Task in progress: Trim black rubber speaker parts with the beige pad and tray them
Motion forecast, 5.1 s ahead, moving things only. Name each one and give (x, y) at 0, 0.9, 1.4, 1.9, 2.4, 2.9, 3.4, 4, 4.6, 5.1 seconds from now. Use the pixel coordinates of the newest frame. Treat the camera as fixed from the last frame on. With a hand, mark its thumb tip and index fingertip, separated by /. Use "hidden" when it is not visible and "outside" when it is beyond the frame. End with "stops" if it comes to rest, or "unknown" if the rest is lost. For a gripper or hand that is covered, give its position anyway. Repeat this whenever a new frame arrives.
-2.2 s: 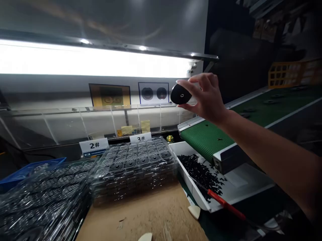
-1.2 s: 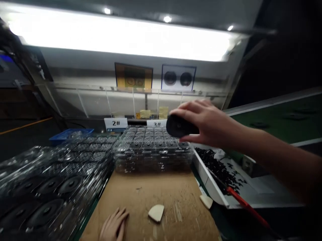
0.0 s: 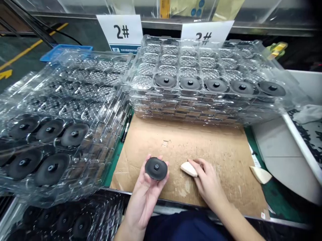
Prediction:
black rubber speaker part: (156, 168) (177, 184) (191, 192) outside (204, 223) (192, 215) (180, 208) (177, 203) (194, 222) hidden
beige wedge-shaped pad: (190, 169) (177, 175) (216, 202) (204, 225) (219, 183) (199, 205) (190, 196) (179, 215) (236, 206) (187, 237)
left hand: (146, 171)/(151, 158) (177, 184)/(175, 164) (187, 208)/(183, 170) (204, 211)/(219, 213) (196, 223)/(202, 192) unknown
right hand: (196, 172)/(189, 161) (192, 193)/(177, 176) (219, 209)/(201, 193) (234, 227)/(210, 223) (223, 196)/(210, 184) (222, 235)/(192, 227) (195, 192)/(185, 187) outside/(184, 216) (233, 214)/(224, 192) outside/(192, 234)

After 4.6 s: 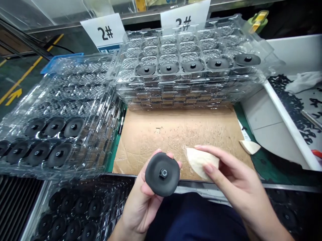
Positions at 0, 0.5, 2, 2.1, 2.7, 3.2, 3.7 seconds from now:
black rubber speaker part: (163, 174) hidden (165, 167) (165, 174) (168, 177) (174, 178) (164, 173)
beige wedge-shaped pad: (202, 163) (150, 179) (153, 171) (175, 188) (192, 160) (173, 162) (199, 180)
right hand: (199, 169)/(193, 153) (170, 188)/(152, 175) (173, 187)/(155, 173) (183, 195)/(165, 187) (194, 161)/(185, 153) (194, 178)/(174, 169) (200, 175)/(190, 167)

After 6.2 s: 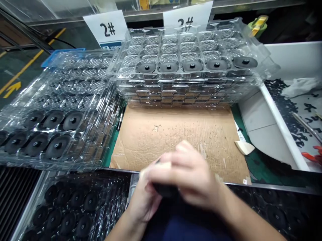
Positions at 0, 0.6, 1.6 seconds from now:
black rubber speaker part: hidden (158, 173) (150, 203)
beige wedge-shaped pad: (149, 173) (155, 163) (187, 153)
right hand: (168, 173)/(151, 173) (172, 165)/(160, 152) (191, 160)/(185, 151)

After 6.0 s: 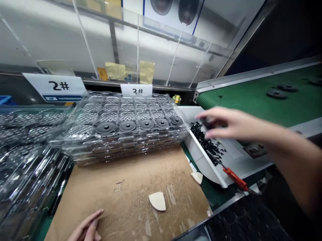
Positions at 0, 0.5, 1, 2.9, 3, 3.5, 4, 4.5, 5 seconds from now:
black rubber speaker part: (208, 123) outside (125, 236) hidden outside outside outside outside outside
beige wedge-shaped pad: (157, 201) (157, 201) (157, 203) (133, 229) (153, 200) (152, 210) (144, 222) outside (148, 212)
right hand: (210, 133)/(203, 117) (163, 235)/(143, 237) (160, 207)/(158, 196) (147, 229)/(129, 234) (153, 205)/(143, 199) (155, 218)/(150, 204) (151, 230)/(141, 211) outside (152, 213)/(143, 204)

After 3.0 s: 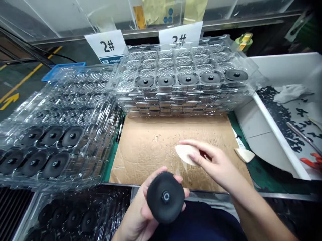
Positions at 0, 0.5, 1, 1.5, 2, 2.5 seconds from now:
black rubber speaker part: (166, 197) (165, 179) (164, 173) (156, 183) (155, 194) hidden
beige wedge-shaped pad: (187, 154) (182, 163) (178, 165) (168, 195) (179, 162) (149, 186)
left hand: (155, 210)/(166, 169) (149, 186)/(161, 160) (156, 179)/(160, 159) (158, 188)/(157, 163) (155, 197)/(158, 169) unknown
right hand: (186, 157)/(176, 150) (185, 169)/(181, 158) (183, 174)/(175, 156) (177, 196)/(161, 185) (183, 163)/(175, 154) (177, 193)/(154, 190)

